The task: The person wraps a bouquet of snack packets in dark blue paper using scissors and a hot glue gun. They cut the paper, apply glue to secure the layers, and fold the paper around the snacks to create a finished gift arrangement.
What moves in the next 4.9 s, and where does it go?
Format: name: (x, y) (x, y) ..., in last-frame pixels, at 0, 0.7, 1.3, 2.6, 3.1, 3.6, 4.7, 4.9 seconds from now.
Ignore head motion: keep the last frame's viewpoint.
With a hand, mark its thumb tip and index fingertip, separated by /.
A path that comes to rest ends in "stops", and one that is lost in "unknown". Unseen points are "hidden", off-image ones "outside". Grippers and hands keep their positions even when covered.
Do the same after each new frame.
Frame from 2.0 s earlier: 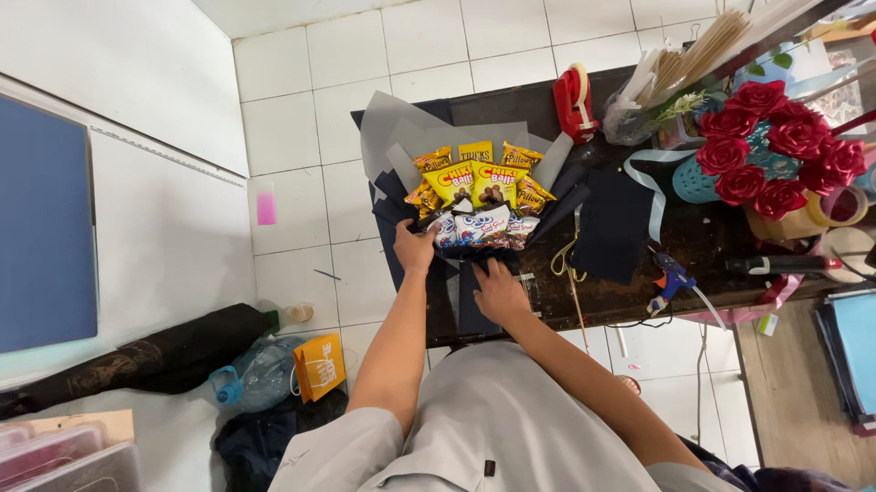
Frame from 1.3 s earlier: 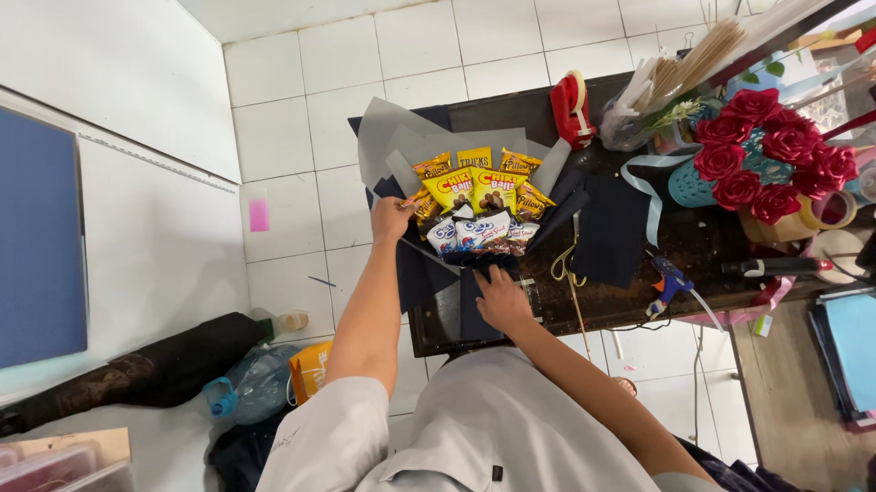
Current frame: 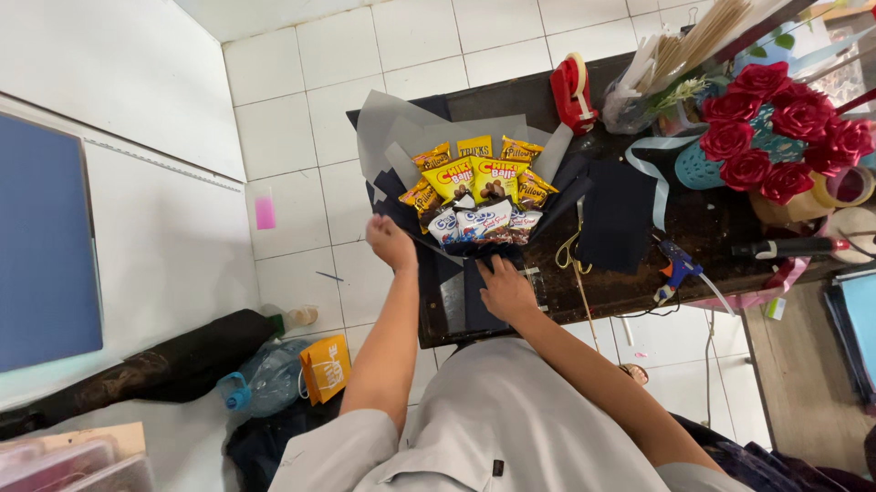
snack bouquet: (478, 201) (479, 203) (479, 200) (472, 203) (476, 203) (474, 204) (450, 160) (454, 157)
left hand: (381, 215)/(375, 216) (475, 262)/(460, 254) (493, 287)/(487, 261) (510, 298)/(491, 261) (457, 280)/(446, 272) (438, 277)/(413, 259) (443, 293)/(433, 272) (428, 284)/(406, 264)
right hand: (481, 289)/(480, 261) (483, 294)/(480, 265) (500, 286)/(491, 260) (582, 182)/(583, 185) (536, 282)/(536, 277) (462, 294)/(505, 268) (471, 244)/(505, 203) (486, 228)/(512, 209)

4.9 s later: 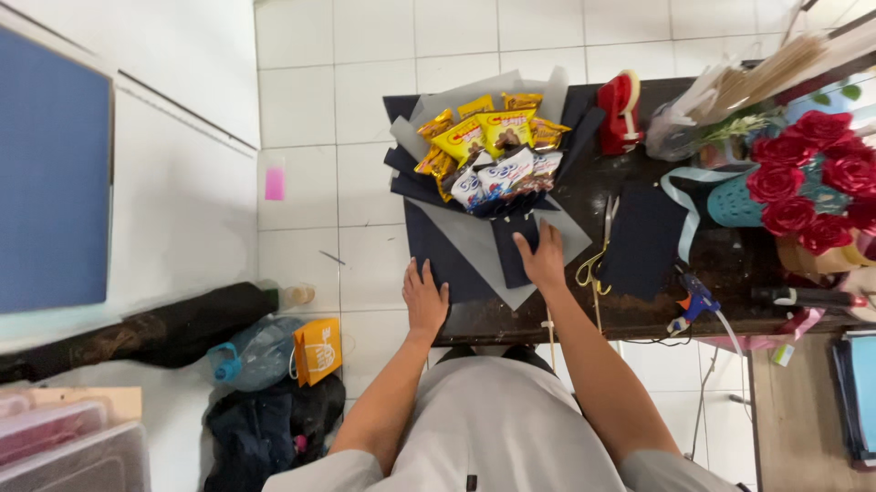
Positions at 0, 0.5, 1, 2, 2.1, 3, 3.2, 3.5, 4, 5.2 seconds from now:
small dark blue paper sheet: (642, 241) (639, 240) (639, 237) (644, 254) (636, 242) (465, 288) (467, 285) (470, 284) (472, 287) (479, 288)
left hand: (445, 283)/(427, 260) (526, 297)/(532, 272) (570, 294)/(571, 289) (588, 298)/(549, 281) (609, 273)/(585, 260) (442, 272)/(428, 276) (482, 311)/(475, 285) (483, 301)/(468, 273) (481, 301)/(457, 269) (488, 317)/(457, 267)
right hand: (513, 235)/(541, 220) (608, 282)/(613, 275) (607, 281)/(603, 277) (648, 286)/(650, 288) (616, 302)/(623, 304) (485, 304)/(485, 300) (490, 297)/(493, 292) (491, 307)/(496, 304) (492, 317)/(497, 312) (669, 298)/(677, 299)

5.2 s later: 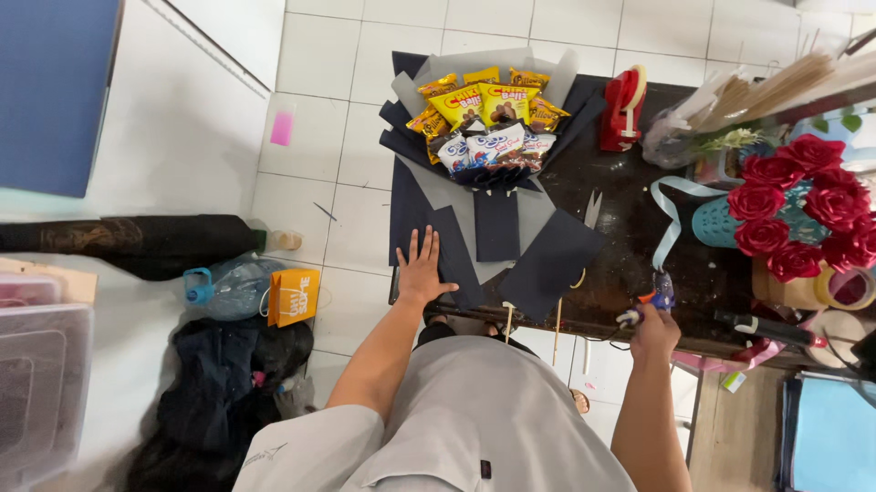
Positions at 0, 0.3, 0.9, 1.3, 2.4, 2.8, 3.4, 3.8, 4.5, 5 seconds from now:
snack bouquet: (489, 131) (489, 131) (489, 131) (489, 131) (489, 131) (489, 131) (489, 134) (493, 174) stops
blue hot glue gun: (660, 294) (551, 271) (480, 269) (594, 296) (650, 309) stops
small dark blue paper sheet: (453, 257) (454, 256) (451, 255) (455, 256) (453, 254) (454, 258) (447, 261) (426, 258) (466, 231) (464, 235)
left hand: (458, 287)/(437, 233) (459, 292)/(439, 233) (459, 295)/(439, 235) (459, 305)/(440, 235) (461, 311)/(440, 238) (452, 269)/(437, 227) (449, 278)/(419, 238) (444, 270)/(428, 261) (485, 261)/(479, 246) (492, 274)/(486, 260)
right hand: (640, 305)/(647, 307) (528, 287)/(526, 275) (468, 275)/(492, 286) (581, 290)/(573, 303) (464, 282)/(451, 269) (482, 308)/(468, 292) (476, 242)/(508, 226) (476, 281)/(503, 268) (479, 270)/(483, 257) (497, 272)/(500, 266)

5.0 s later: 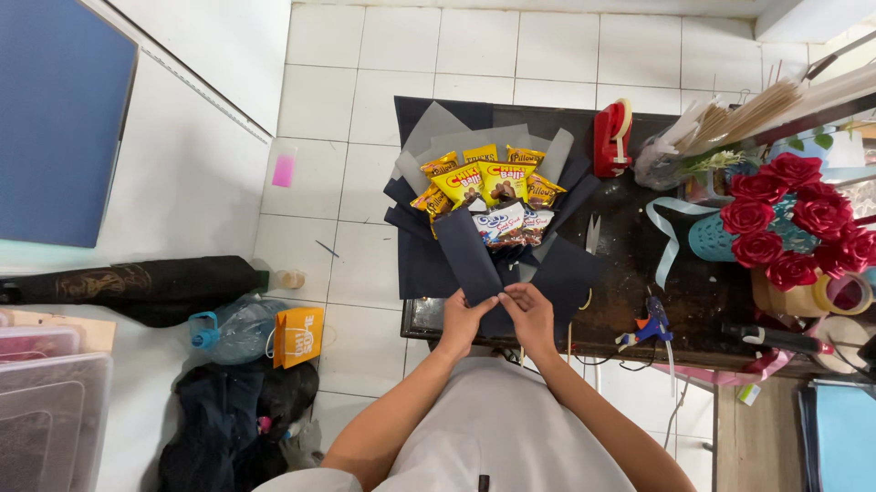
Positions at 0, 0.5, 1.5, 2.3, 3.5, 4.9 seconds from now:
small dark blue paper sheet: (468, 261) (458, 272) (477, 275) (444, 276) (455, 260) (460, 255)
left hand: (497, 297)/(490, 284) (489, 302)/(483, 297) (493, 308)/(488, 303) (480, 304)/(473, 301) (481, 274)/(483, 275) (492, 264)/(490, 272)
right hand: (502, 294)/(505, 289) (489, 307)/(495, 302) (494, 305)/(496, 304) (481, 305)/(483, 299) (494, 269)/(495, 272) (502, 274)/(529, 264)

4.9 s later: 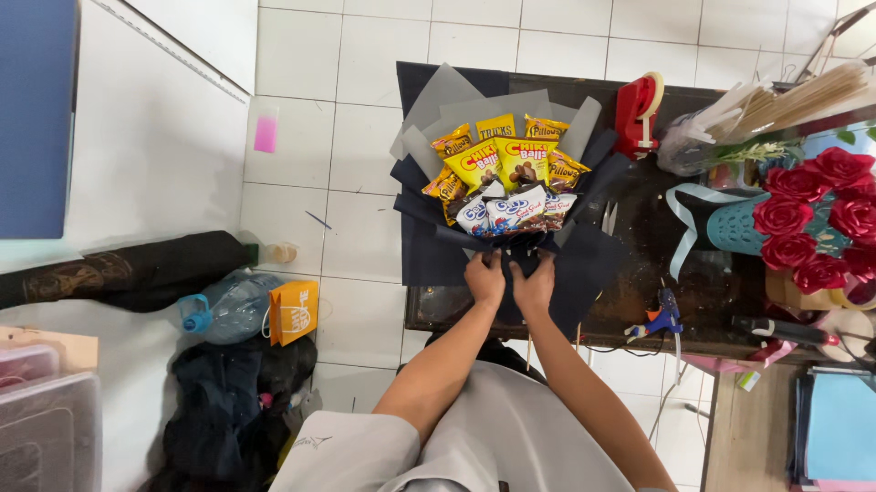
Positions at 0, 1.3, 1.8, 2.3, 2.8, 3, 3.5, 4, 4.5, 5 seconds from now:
snack bouquet: (506, 187) (504, 193) (508, 202) (514, 202) (514, 202) (514, 202) (529, 203) (527, 201) (524, 199) (527, 193)
left hand: (497, 251)/(495, 259) (482, 257)/(490, 267) (483, 265)/(490, 273) (491, 264)/(497, 271) (487, 267)/(497, 272) (489, 268)/(500, 271) (498, 260)/(508, 261) (499, 260)/(505, 264) (497, 256)/(505, 263) (499, 251)/(501, 254)
right hand: (508, 262)/(536, 250) (514, 276)/(527, 263) (510, 282)/(527, 274) (498, 268)/(500, 268) (495, 269)/(494, 268) (498, 263)/(498, 262) (505, 265)/(542, 277) (507, 263)/(550, 260) (511, 273)/(544, 262) (528, 272)/(547, 258)

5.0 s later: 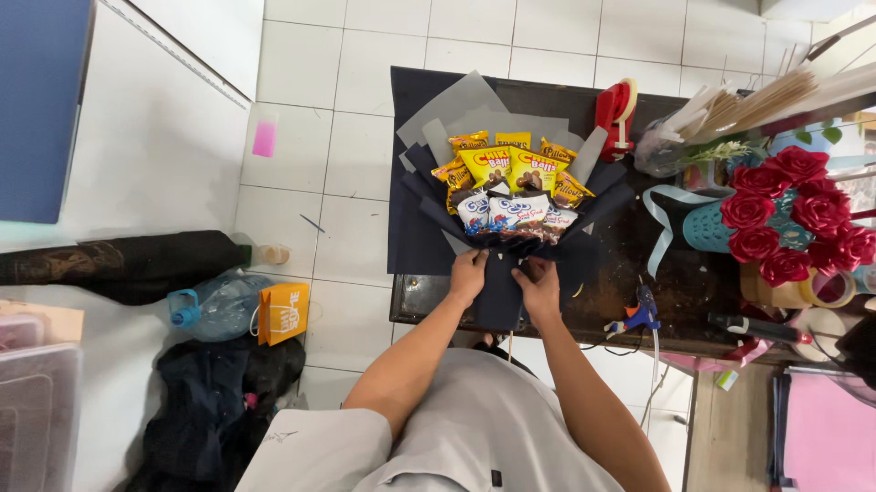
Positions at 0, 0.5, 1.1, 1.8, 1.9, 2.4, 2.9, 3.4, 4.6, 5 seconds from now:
small dark blue paper sheet: (446, 225) (441, 224) (439, 222) (444, 242) (455, 249) (526, 228) (545, 234) (566, 231) (577, 244) (577, 244)
left hand: (485, 248)/(488, 252) (482, 246)/(483, 251) (480, 251)/(477, 250) (479, 267)/(477, 271) (482, 278)/(481, 283) (530, 268)/(504, 247) (557, 274)/(539, 254) (558, 273)/(548, 258) (570, 284)/(558, 274) (573, 287)/(563, 273)
right hand: (512, 268)/(531, 256) (510, 266)/(527, 254) (511, 268)/(528, 250) (493, 282)/(498, 280) (491, 284)/(490, 280) (541, 264)/(532, 264) (562, 272)/(560, 271) (568, 279)/(568, 272) (571, 287)/(578, 280) (578, 285)/(572, 279)

